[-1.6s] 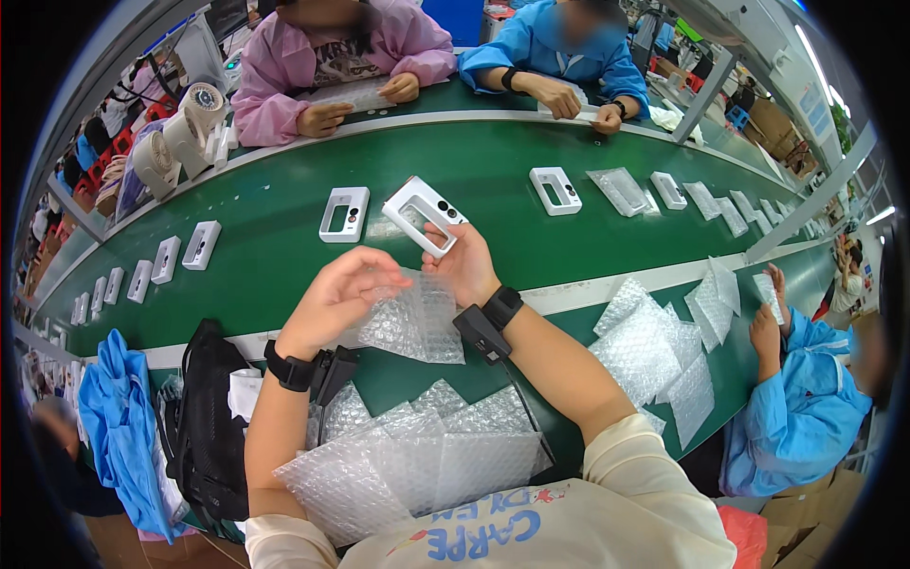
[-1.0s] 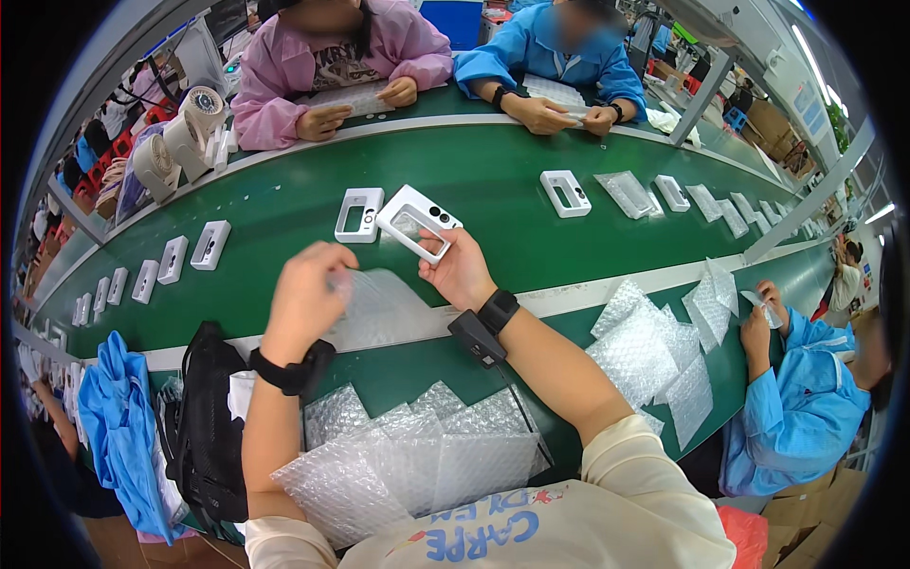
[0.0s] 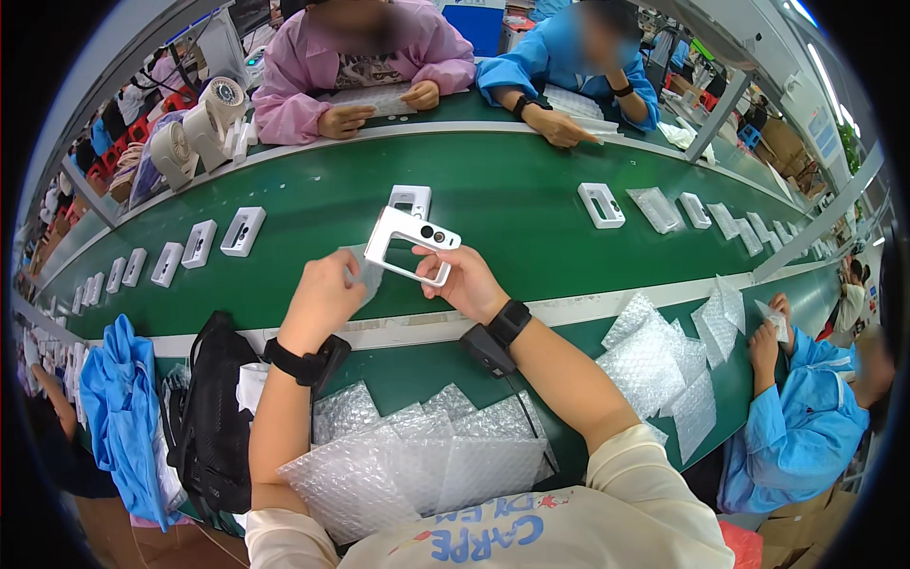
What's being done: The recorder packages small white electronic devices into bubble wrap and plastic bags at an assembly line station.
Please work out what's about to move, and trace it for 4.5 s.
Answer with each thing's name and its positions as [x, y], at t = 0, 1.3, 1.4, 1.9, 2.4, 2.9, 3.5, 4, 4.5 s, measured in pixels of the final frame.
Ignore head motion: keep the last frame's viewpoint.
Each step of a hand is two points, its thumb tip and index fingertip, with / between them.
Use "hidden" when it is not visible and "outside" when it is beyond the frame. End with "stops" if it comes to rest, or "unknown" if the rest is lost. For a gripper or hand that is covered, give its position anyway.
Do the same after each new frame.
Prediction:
white device housing: [412, 246] [391, 285] [395, 280] [442, 212] [510, 207] [487, 200] stops
bubble wrap bag: [358, 273] [377, 285] [377, 278] [439, 210] [508, 205] [487, 200] stops
left hand: [357, 285]/[356, 275] [409, 291]/[406, 286] [410, 286]/[405, 280] [385, 276]/[382, 259] [184, 475]/[177, 385] [169, 461]/[147, 373] [153, 455]/[115, 379] [159, 429]/[134, 349] [152, 427]/[126, 350]
right hand: [443, 249]/[418, 250] [412, 274]/[407, 281] [410, 270]/[405, 274] [465, 225]/[450, 218] [554, 214]/[546, 214] [532, 214]/[533, 225] [510, 220]/[509, 228] [502, 222]/[502, 231] [498, 222]/[496, 230]

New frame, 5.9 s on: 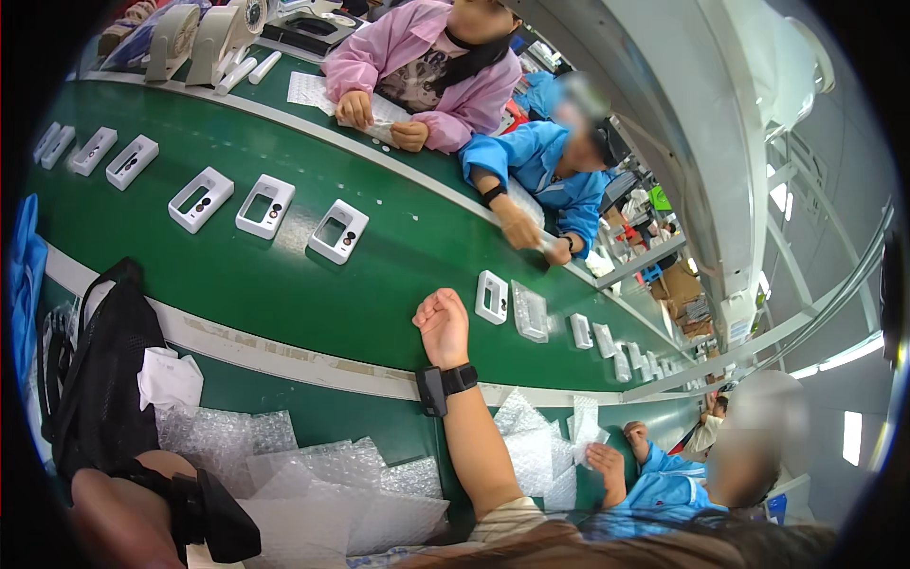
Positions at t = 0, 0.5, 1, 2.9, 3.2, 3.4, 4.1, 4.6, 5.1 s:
white device housing: [200, 199] [200, 199] [200, 199] [200, 199] [200, 199] [200, 199] [319, 238] [332, 243] [336, 250]

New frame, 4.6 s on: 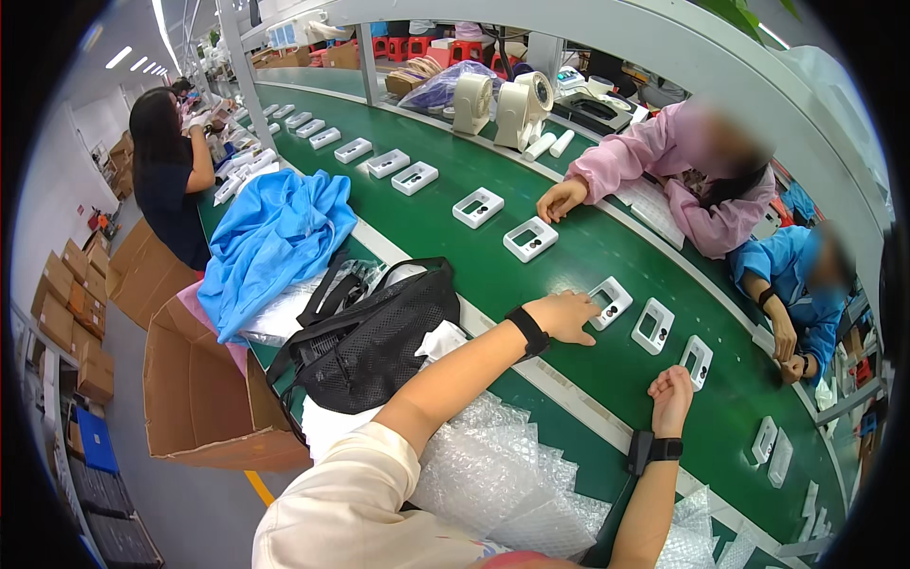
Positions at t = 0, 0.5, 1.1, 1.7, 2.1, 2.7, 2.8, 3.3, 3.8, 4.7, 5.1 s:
white device housing: [607, 303] [609, 310] [611, 324] [626, 334] [628, 358] [648, 365] [656, 355] [697, 369] stops
white device housing: [653, 326] [653, 326] [653, 326] [681, 349] [692, 372] [690, 361] [703, 363] [661, 375] [646, 374] [642, 367] [631, 372]
bubble wrap bag: hidden hidden hidden hidden hidden hidden hidden hidden [497, 459] [544, 371] [516, 363]
left hand: [588, 344]/[594, 315] [590, 347]/[594, 321] [582, 346]/[596, 335] [589, 354]/[605, 342] [588, 390]/[599, 367] [604, 367]/[618, 358] [615, 361]/[627, 352] [618, 371]/[636, 335] [479, 472]/[491, 443] [498, 389]/[508, 369] [483, 390]/[490, 369]
right hand: [675, 370]/[670, 373] [674, 370]/[670, 373] [668, 368]/[663, 373] [652, 372]/[669, 358] [662, 383]/[663, 385] [673, 374]/[677, 383] [685, 372]/[680, 382] [679, 366]/[667, 372] [673, 362]/[665, 362] [666, 361]/[652, 354] [657, 363]/[642, 362]

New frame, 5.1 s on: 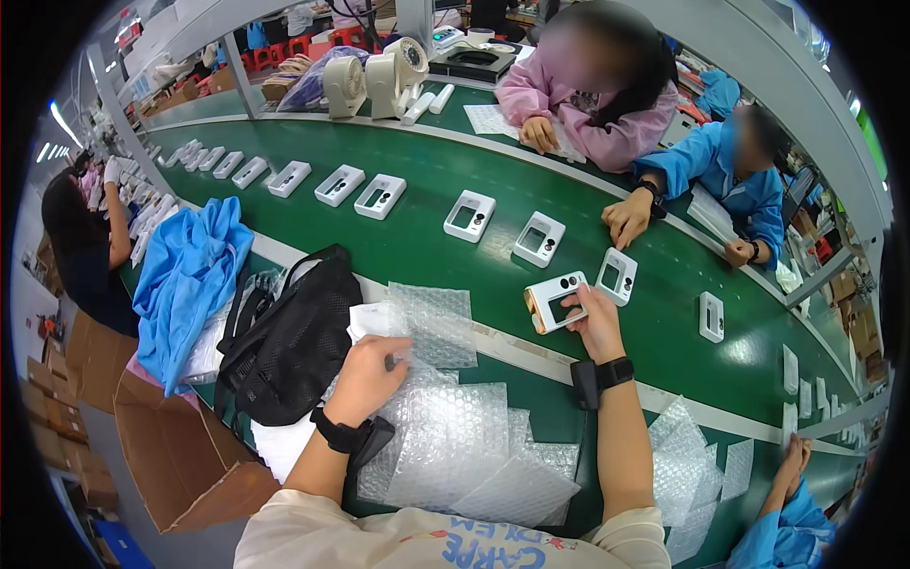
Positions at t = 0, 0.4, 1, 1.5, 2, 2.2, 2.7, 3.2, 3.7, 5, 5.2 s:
white device housing: [557, 302] [550, 306] [460, 349] [446, 364] [445, 359] [447, 361] [459, 346] [474, 351] [623, 282] [681, 311] [688, 314]
bubble wrap bag: [431, 326] [424, 328] [427, 334] [423, 330] [419, 324] [427, 330] [432, 341] [464, 350] [605, 276] [678, 306] [709, 327]
left hand: [406, 362]/[406, 339] [406, 357]/[406, 342] [411, 352]/[407, 352] [411, 350]/[411, 354] [409, 359]/[404, 340] [406, 361]/[405, 342] [412, 391]/[406, 365] [427, 407]/[417, 380] [432, 391]/[433, 363] [435, 421]/[445, 378] [435, 420]/[446, 380]
right hand: [585, 285]/[569, 288] [578, 286]/[562, 288] [492, 365]/[492, 342] [465, 395]/[473, 366] [452, 402]/[468, 379] [451, 410]/[469, 391] [465, 396]/[466, 362] [483, 391]/[485, 362] [606, 275]/[611, 290] [648, 283]/[652, 274] [617, 285]/[620, 276]

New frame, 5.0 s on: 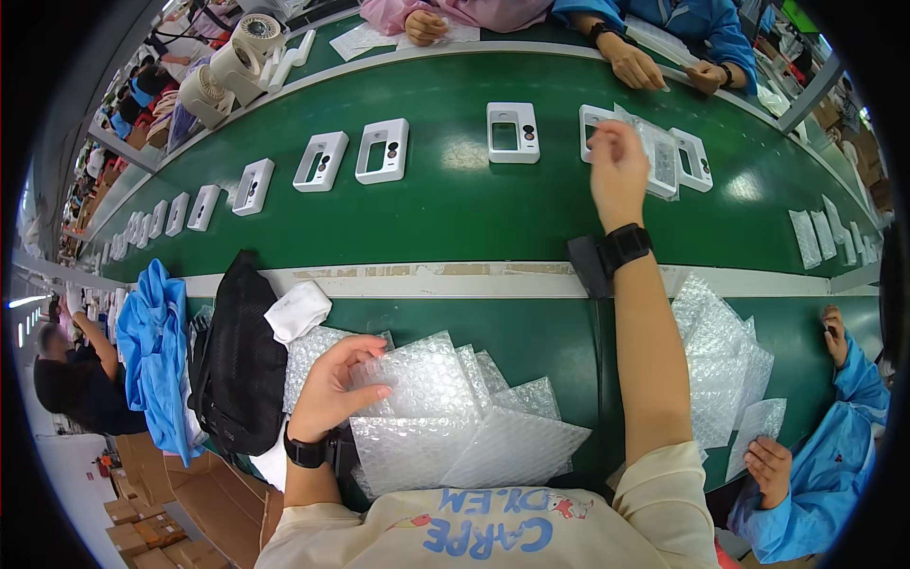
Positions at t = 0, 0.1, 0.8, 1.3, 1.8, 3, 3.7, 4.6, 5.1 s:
white device housing: [653, 156] [798, 211] stops
bubble wrap bag: [648, 152] [766, 193] stops
white device housing: [596, 131] [596, 131] [596, 131] [596, 131] [641, 94] [373, 363] [386, 351] [406, 401] [346, 392]
bubble wrap bag: [415, 378] [415, 378] [415, 378] [415, 378] [415, 368] [420, 404] [418, 398] [408, 418] [359, 410]
right hand: [601, 134]/[603, 122] [563, 150]/[563, 137] [557, 158]/[558, 145] [601, 144]/[611, 129] [630, 115]/[632, 120] [379, 368]/[392, 339] [386, 340]/[401, 317] [400, 392]/[421, 373] [365, 443]/[357, 395]

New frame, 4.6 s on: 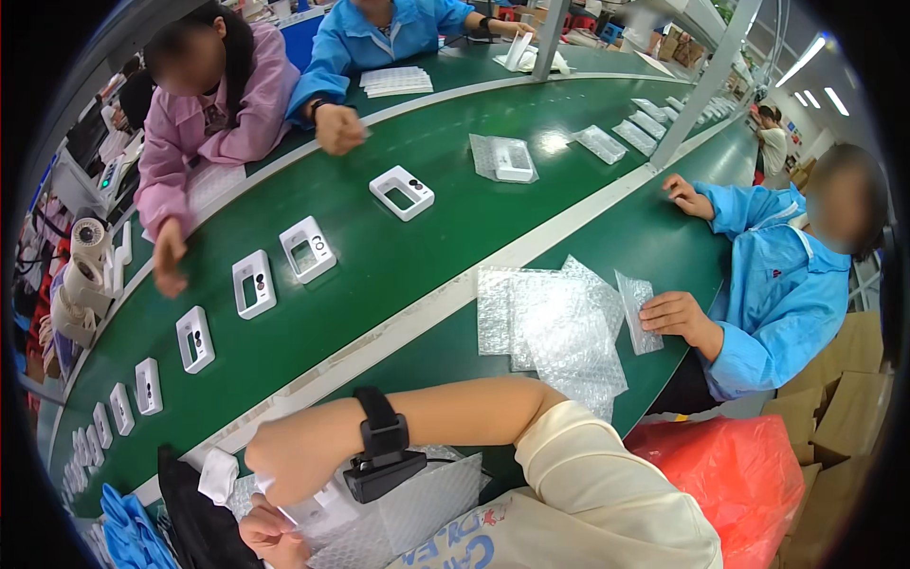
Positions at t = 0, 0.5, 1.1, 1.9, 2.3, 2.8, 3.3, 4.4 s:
white device housing: [306, 498] [268, 513] [238, 306] [492, 174] [492, 174] [492, 174] hidden hidden
bubble wrap bag: [327, 512] [283, 519] [227, 300] [492, 174] [492, 174] [492, 174] hidden hidden
white device housing: [307, 249] [307, 249] [307, 249] [307, 249] [369, 217] [384, 204] [378, 210] [378, 210]
white device housing: [253, 284] [253, 284] [253, 284] [253, 284] [253, 284] [253, 284] [253, 284] [377, 211]
bubble wrap bag: hidden hidden [325, 511] [346, 514] [339, 500] [335, 487] stops
left hand: [292, 534]/[270, 527] [278, 541]/[261, 548] [277, 503]/[248, 482] [344, 521]/[325, 493] [318, 501]/[297, 494] [310, 492]/[291, 481] [305, 500]/[285, 490] [313, 504]/[298, 500]
right hand: [288, 491]/[297, 473] [293, 539]/[273, 510] [256, 258]/[268, 259] [441, 165]/[452, 156] [376, 215]/[402, 202] [392, 203]/[414, 181] [493, 111]/[556, 87] [388, 214]/[396, 218]

